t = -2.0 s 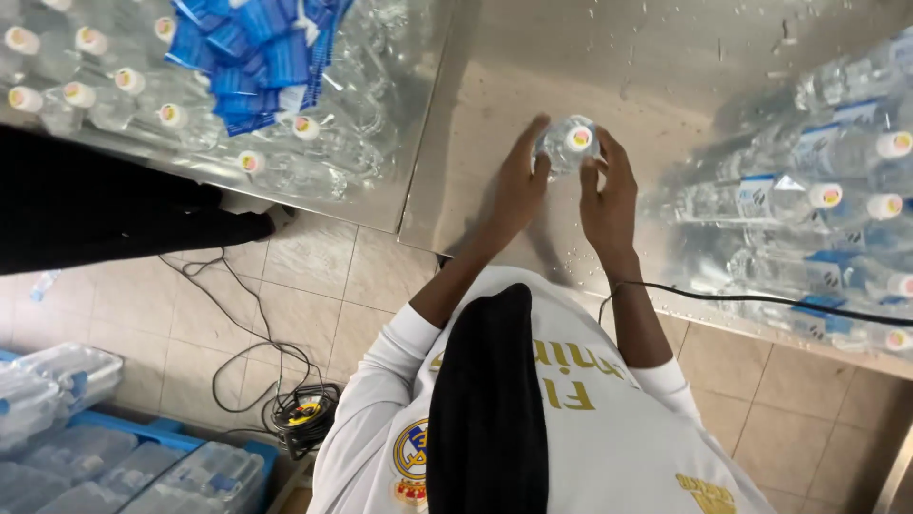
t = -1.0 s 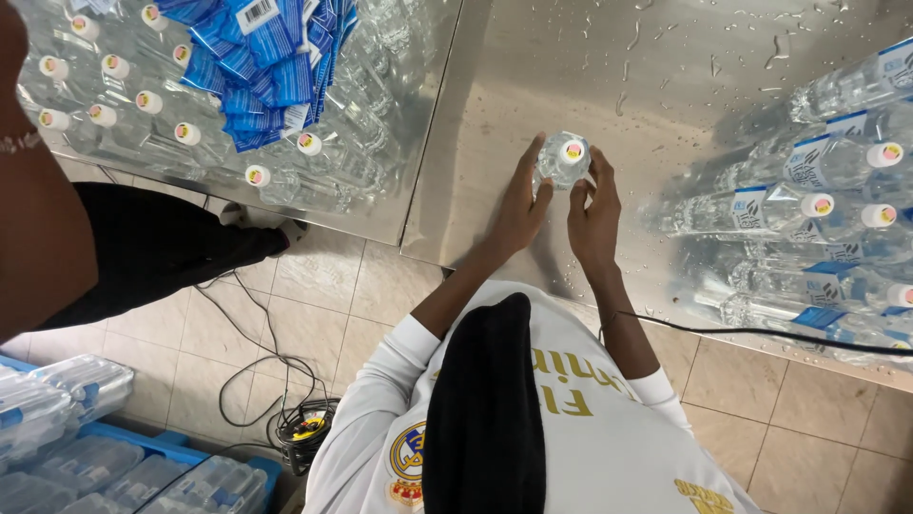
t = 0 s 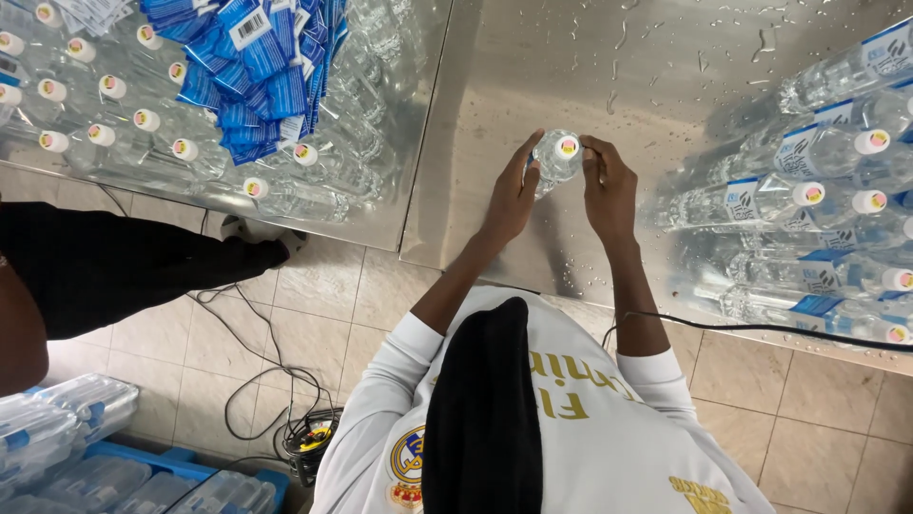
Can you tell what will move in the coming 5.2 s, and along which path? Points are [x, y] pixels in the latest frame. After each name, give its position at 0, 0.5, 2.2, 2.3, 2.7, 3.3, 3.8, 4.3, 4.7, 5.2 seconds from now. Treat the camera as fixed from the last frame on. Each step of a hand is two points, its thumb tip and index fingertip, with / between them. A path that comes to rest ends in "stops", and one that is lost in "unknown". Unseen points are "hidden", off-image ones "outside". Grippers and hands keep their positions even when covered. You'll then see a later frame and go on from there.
clear water bottle with white cap: [335, 168] [335, 168] [335, 168] [335, 168] [335, 168] [356, 170] [526, 180] [545, 184] stops
blue and white label sleeve: hidden hidden hidden hidden hidden hidden [301, 76] [543, 190] [538, 204] [591, 201]
left hand: [534, 165]/[541, 132] [528, 169]/[533, 139] [316, 234]/[369, 182] [214, 274]/[250, 199] [172, 270]/[165, 231] [283, 79]/[266, 39] [271, 90]/[256, 91] [524, 174]/[519, 160] [534, 155]/[549, 198] [594, 163]/[576, 213]

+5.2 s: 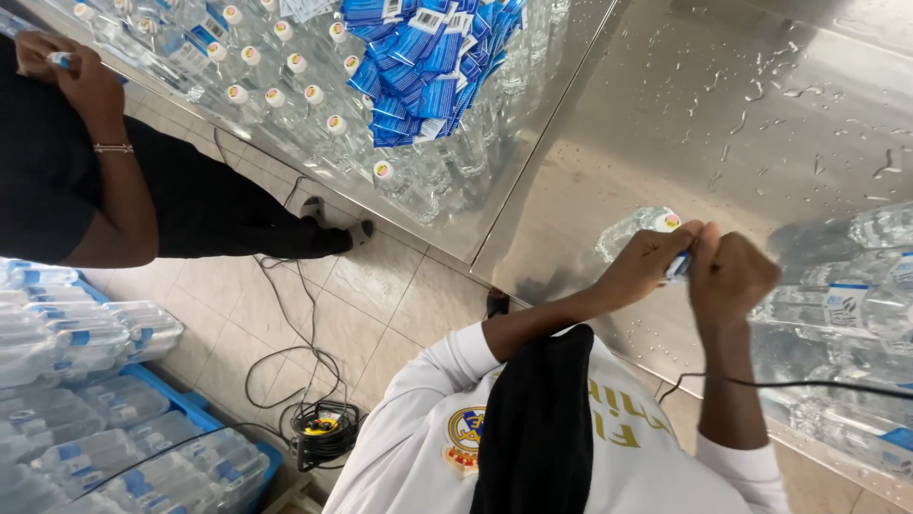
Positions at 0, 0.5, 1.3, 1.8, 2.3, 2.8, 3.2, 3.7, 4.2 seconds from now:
clear water bottle with white cap: [638, 233] [638, 233] [638, 233] [638, 233] [649, 234] [658, 230] [649, 234] stops
blue and white label sleeve: [679, 264] [683, 263] [692, 255] [692, 215] [670, 221] [668, 226] [670, 224] [673, 210] [672, 214]
left hand: [695, 228]/[664, 271] [673, 216]/[676, 241] [669, 229]/[668, 228] [668, 198]/[686, 179] [654, 203]/[650, 180] [668, 208]/[684, 206] [656, 207]/[668, 209] [654, 200]/[664, 208] [641, 229]/[668, 203]
right hand: [714, 225]/[708, 265] [676, 257]/[711, 250] [694, 271]/[706, 286] [688, 253]/[702, 260] [669, 261]/[661, 256] [656, 263]/[659, 248] [654, 250]/[659, 245] [675, 228]/[684, 220] [679, 226]/[680, 213]

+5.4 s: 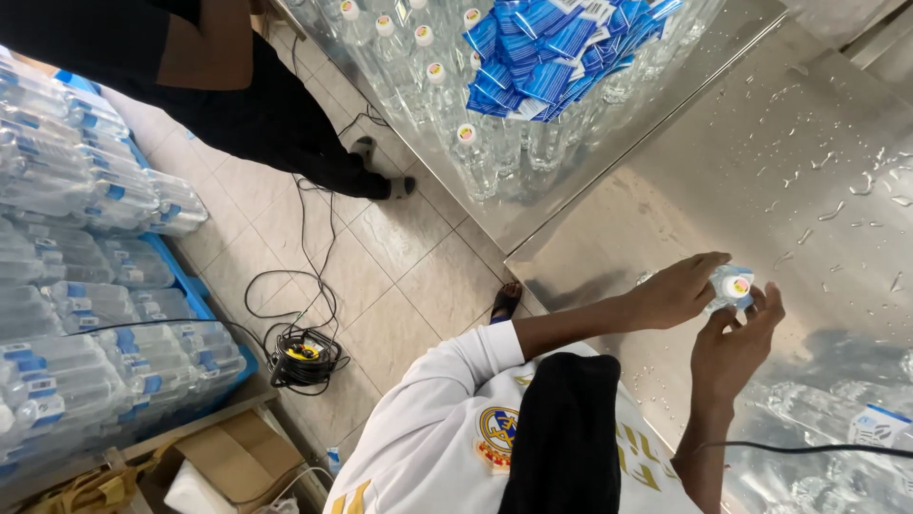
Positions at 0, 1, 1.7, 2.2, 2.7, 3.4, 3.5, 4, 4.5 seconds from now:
blue and white label sleeve: [729, 284] [723, 279] [719, 295] [721, 288] [711, 286] [715, 280] [712, 280] [714, 284] [703, 275]
left hand: [710, 286]/[726, 258] [721, 266]/[731, 254] [699, 294]/[722, 261] [712, 270]/[724, 259] [698, 278]/[727, 248] [700, 268]/[723, 252] [705, 261]/[723, 249] [690, 279]/[716, 256] [684, 266]/[698, 264]
right hand: [739, 315]/[769, 285] [747, 293]/[749, 269] [726, 324]/[766, 297] [758, 311]/[759, 290] [744, 309]/[755, 287] [755, 304]/[758, 279] [757, 306]/[757, 283] [739, 314]/[764, 288] [747, 312]/[757, 289]

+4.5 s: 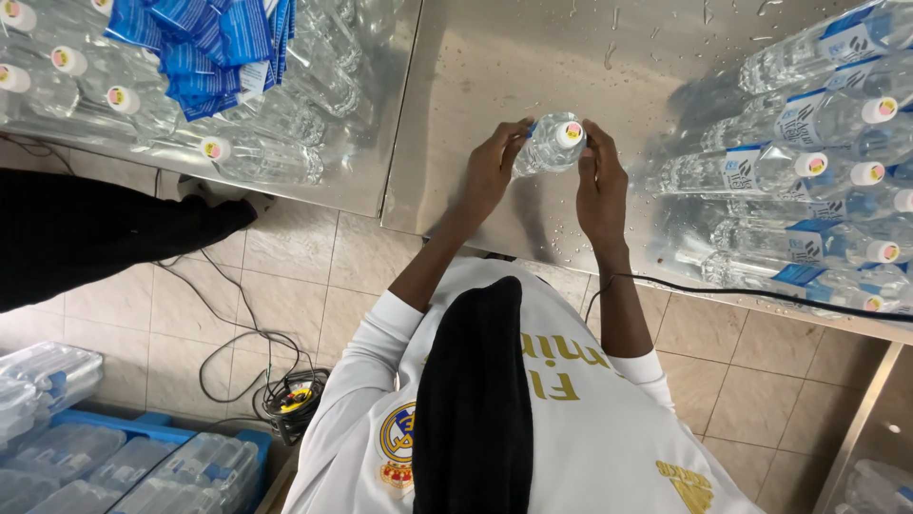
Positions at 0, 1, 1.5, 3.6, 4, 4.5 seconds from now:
clear water bottle with white cap: [261, 158] [261, 158] [261, 158] [261, 158] [261, 158] [365, 139]
left hand: [520, 139]/[531, 127] [527, 131]/[544, 108] [527, 138]/[544, 109] [115, 347]/[135, 287] [211, 189]/[204, 170] [388, 167]/[339, 120]
right hand: [592, 152]/[589, 122] [582, 140]/[577, 116] [553, 163]/[585, 126] outside [342, 102]/[368, 26] [370, 173]/[388, 111]

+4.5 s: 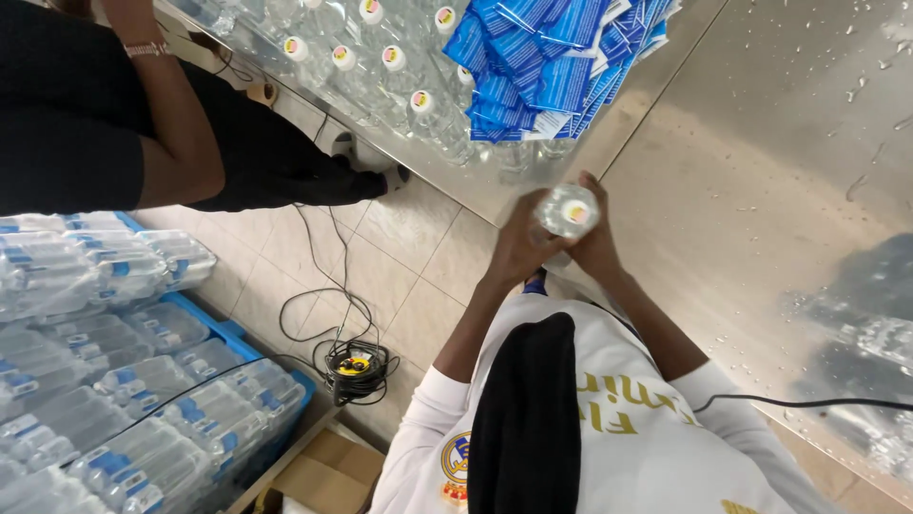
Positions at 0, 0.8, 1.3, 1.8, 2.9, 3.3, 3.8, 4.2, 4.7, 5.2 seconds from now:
clear water bottle with white cap: [566, 213] [784, 279] [790, 262] stops
blue and white label sleeve: hidden [533, 6] [713, 183] [775, 301] [860, 348] [839, 335] [820, 349] [845, 341] [841, 329] [863, 320]
left hand: [573, 241]/[544, 184] [514, 27]/[521, 22] [667, 173]/[642, 156] [802, 256]/[806, 273] [886, 298]/[861, 322] [832, 348]/[818, 311] [803, 297]/[816, 282] [847, 281]/[859, 277] [826, 310]/[809, 304] [828, 279]/[867, 264]
right hand: [543, 233]/[580, 183] [725, 271]/[753, 272] [879, 347]/outside [766, 295]/[788, 307] [856, 347]/[900, 334] [843, 345]/[839, 343] [887, 373]/[871, 367] [902, 339]/[878, 354] [876, 328]/[866, 330] [885, 347]/[889, 347]

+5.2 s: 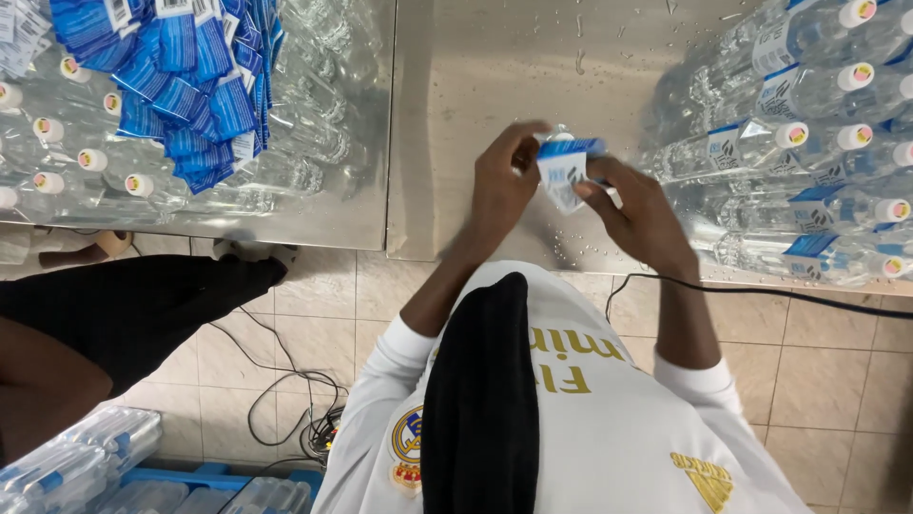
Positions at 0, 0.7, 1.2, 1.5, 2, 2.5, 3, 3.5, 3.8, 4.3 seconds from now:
blue and white label sleeve: [566, 171] [546, 138] [554, 146] [555, 143] [559, 148] [564, 147] [562, 143] stops
left hand: [538, 152]/[548, 126] [543, 141]/[552, 110] [536, 137]/[548, 115] [542, 137]/[558, 113] [549, 128]/[563, 111] [537, 145]/[555, 104] [549, 124]/[559, 107] [536, 135]/[542, 114] [536, 135]/[545, 104] [536, 134]/[553, 115]
right hand: [578, 185]/[586, 183] [548, 183]/[546, 156] [608, 132]/[617, 110] [573, 153]/[577, 141] [586, 173]/[582, 163] [581, 156]/[580, 148] [583, 144]/[579, 126] [585, 149]/[581, 119] [586, 141]/[577, 121] [579, 131]/[572, 118]

